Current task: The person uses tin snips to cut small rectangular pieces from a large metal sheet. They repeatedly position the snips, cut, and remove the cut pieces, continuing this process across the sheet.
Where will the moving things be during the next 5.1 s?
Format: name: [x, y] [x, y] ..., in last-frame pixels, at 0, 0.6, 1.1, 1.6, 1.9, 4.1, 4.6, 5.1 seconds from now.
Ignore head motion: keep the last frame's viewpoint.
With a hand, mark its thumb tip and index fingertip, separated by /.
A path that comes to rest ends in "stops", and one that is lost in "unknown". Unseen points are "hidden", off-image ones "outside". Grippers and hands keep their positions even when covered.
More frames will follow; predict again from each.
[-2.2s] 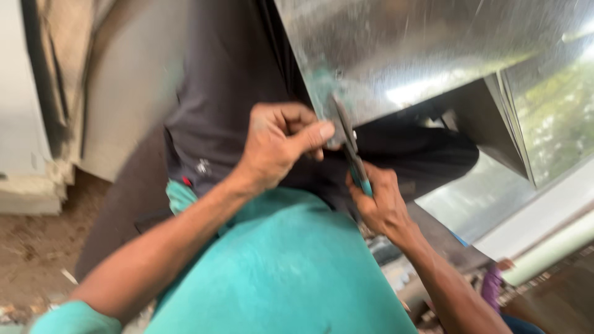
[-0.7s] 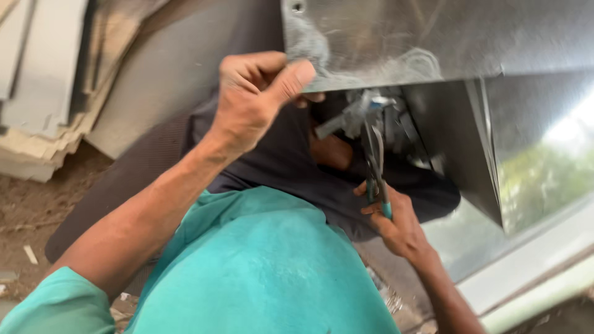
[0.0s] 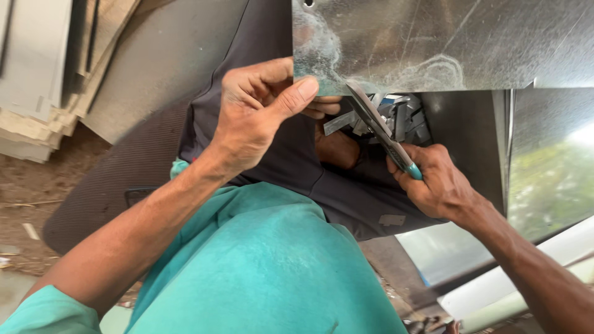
teal-handled tin snips: [382, 133] [395, 239] [363, 229] [379, 226] [373, 206] [371, 259] stops
large metal sheet: [427, 45] [406, 120] [413, 151] [396, 139] [397, 119] hidden hidden hidden
large metal sheet: hidden hidden hidden hidden hidden [550, 182] [477, 137] [531, 142]
left hand: [309, 84]/[317, 90] [408, 203]/[404, 194] [401, 212]/[401, 203] [401, 212]/[398, 205] [380, 168]/[377, 165] outside [362, 200]/[343, 202] [408, 205]/[399, 203]
right hand: [405, 174]/[397, 168] [347, 261]/[346, 229] [320, 245]/[325, 220] [334, 237]/[332, 225] [352, 227]/[354, 216] [421, 225]/[411, 224] [358, 288]/[361, 285] [409, 252]/[410, 247]

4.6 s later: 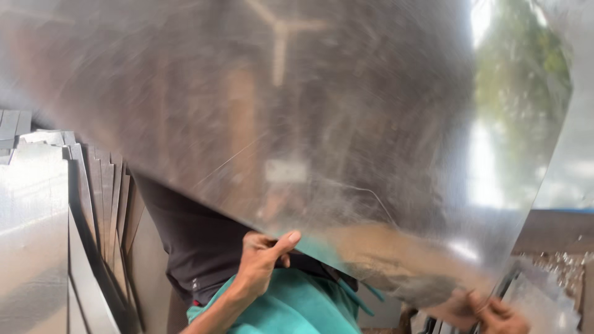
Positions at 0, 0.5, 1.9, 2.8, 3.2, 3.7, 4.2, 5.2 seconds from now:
teal-handled tin snips: [357, 293] [357, 293] [357, 293] [357, 293] [334, 270] [312, 253] [270, 246] [346, 233]
large metal sheet: [316, 125] [283, 118] [300, 153] [289, 160] [336, 172] [214, 204] [223, 208] [283, 173]
small brown metal template: [374, 218] [374, 218] [407, 207] [411, 216] [365, 224] stops
left hand: [297, 234]/[293, 248] [265, 220]/[267, 223] [342, 175]/[371, 159] [343, 172]/[373, 159] [350, 181]/[353, 177] [218, 255]/[215, 243] [245, 261]/[253, 258] [327, 203]/[327, 197]
right hand: [467, 294]/[469, 288] [403, 226]/[401, 221] [404, 226]/[406, 217] [411, 204]/[419, 198] [366, 313]/[373, 284] [376, 287]/[353, 262] [355, 270]/[344, 260] [328, 285]/[320, 256]

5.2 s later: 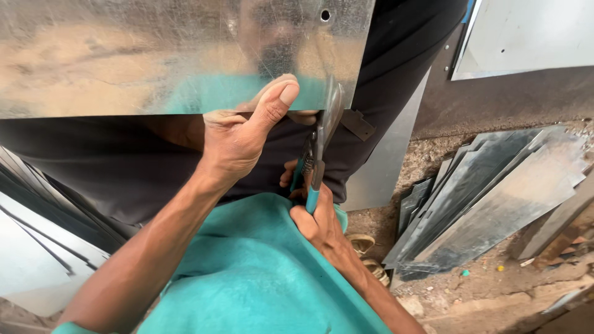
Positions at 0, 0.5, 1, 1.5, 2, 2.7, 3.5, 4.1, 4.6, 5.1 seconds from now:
teal-handled tin snips: [319, 147] [322, 136] [330, 113] [353, 73] [323, 109] [333, 141] [187, 170] [191, 154] [319, 148] [331, 144]
large metal sheet: [190, 54] [189, 52] [195, 44] [140, 10] outside [185, 23] [102, 77] [98, 79] [98, 42] [75, 64]
narrow metal offcut strip: hidden hidden hidden [348, 6] [348, 6] [348, 6] [348, 6] [348, 6] [298, 23] hidden
left hand: [288, 99]/[290, 84] [287, 105]/[292, 91] [293, 109]/[299, 99] [242, 83]/[261, 79] [333, 46]/[332, 28] [313, 66]/[315, 61] [165, 145]/[133, 107] [139, 164]/[136, 125] [240, 108]/[237, 58] [176, 60]/[175, 28]
right hand: [297, 210]/[288, 168] [298, 200]/[288, 171] [300, 163]/[296, 154] [344, 131]/[345, 119] [275, 174]/[266, 147] [305, 202]/[292, 172] [333, 165]/[309, 136] [328, 142]/[325, 138] [355, 186]/[358, 185] [352, 182]/[353, 183]

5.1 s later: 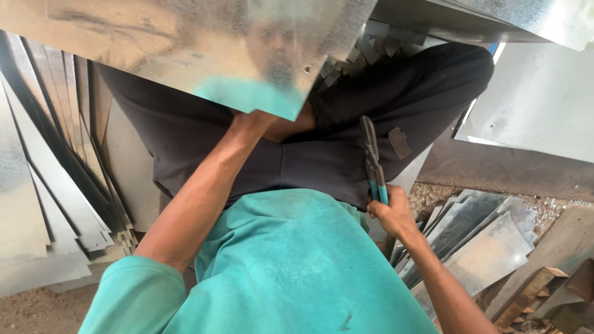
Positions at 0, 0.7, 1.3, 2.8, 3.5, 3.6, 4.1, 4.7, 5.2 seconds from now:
teal-handled tin snips: [373, 162] [391, 182] [381, 131] [385, 119] [366, 118] [367, 114] [367, 168] [383, 119] [396, 127]
large metal sheet: [223, 45] outside [303, 19] [302, 42] [264, 36] [256, 37] outside outside outside
left hand: [303, 63]/[300, 44] [255, 102]/[264, 87] [385, 77]/[387, 67] [323, 76]/[323, 67] [379, 82]/[390, 69] [381, 75]/[389, 63] [413, 65]/[404, 63] [38, 96]/[67, 63] [145, 65]/[150, 61]
right hand: [373, 204]/[372, 206] [373, 203]/[368, 196] [366, 181]/[358, 164] [412, 162]/[406, 162] [326, 171]/[322, 167] [330, 161]/[331, 164] [364, 208]/[361, 203] [370, 164]/[365, 161] [367, 162]/[362, 157]

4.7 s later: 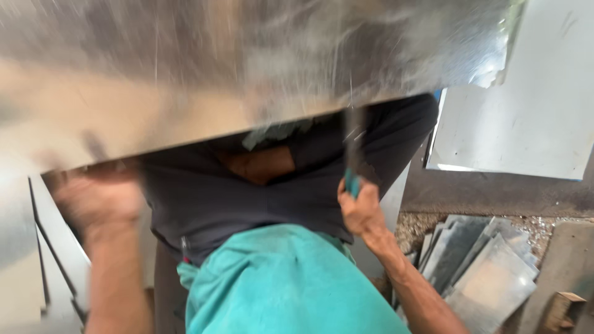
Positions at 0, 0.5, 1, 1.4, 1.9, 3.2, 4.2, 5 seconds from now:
teal-handled tin snips: [352, 156] [357, 160] [268, 140] [278, 133] [295, 156] [332, 216] stops
large metal sheet: [241, 67] [187, 69] [183, 102] [185, 113] [190, 132] [160, 106] [265, 111] [266, 115]
small brown metal template: [370, 174] [370, 174] [370, 174] [370, 174] [370, 174] [394, 175] hidden hidden
left hand: [50, 162]/[77, 134] [142, 130]/[147, 126] [186, 133]/[197, 122] [189, 139]/[194, 125] [277, 136]/[280, 120] [136, 172]/[131, 180] [314, 148]/[317, 164] [320, 146]/[325, 148]
right hand: [346, 197]/[342, 195] [342, 195]/[336, 190] [312, 179]/[297, 168] [330, 154]/[329, 155] [293, 214]/[289, 203] [385, 170]/[386, 162] [351, 188]/[341, 181] [360, 158]/[364, 148]

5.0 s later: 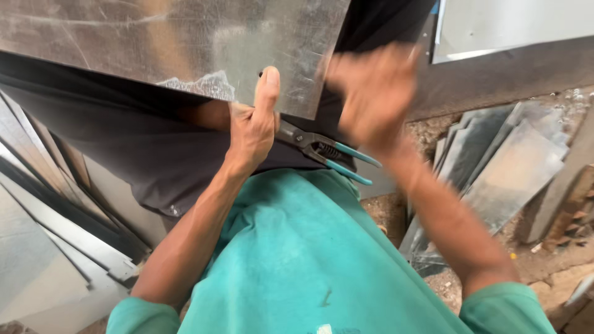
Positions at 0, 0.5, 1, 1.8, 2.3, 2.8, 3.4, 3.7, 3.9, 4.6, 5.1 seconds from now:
teal-handled tin snips: [320, 148] [313, 143] [341, 166] [360, 117] [351, 154] [279, 104] [289, 104] [278, 102] [275, 102] [247, 92] [350, 109]
large metal sheet: [190, 45] [176, 29] outside [273, 5] outside outside outside outside outside outside outside
narrow metal offcut strip: hidden hidden hidden hidden hidden hidden hidden hidden [172, 103] [125, 112] hidden
left hand: [273, 68]/[283, 68] [262, 79]/[271, 91] [336, 42]/[340, 50] [362, 59]/[361, 48] [225, 71]/[213, 52] [177, 115]/[186, 108] [179, 111]/[188, 110] [179, 111]/[188, 120] [183, 114]/[188, 124] [143, 128]/[138, 129] [201, 91]/[208, 101]
right hand: [321, 72]/[321, 57] [332, 146]/[333, 118] [374, 178]/[373, 160] [366, 160]/[353, 154] [365, 179]/[355, 168] [313, 155]/[291, 138] [302, 148]/[287, 135] [291, 142]/[282, 136] [282, 135]/[281, 134] [270, 128]/[269, 125] [351, 144]/[346, 146]

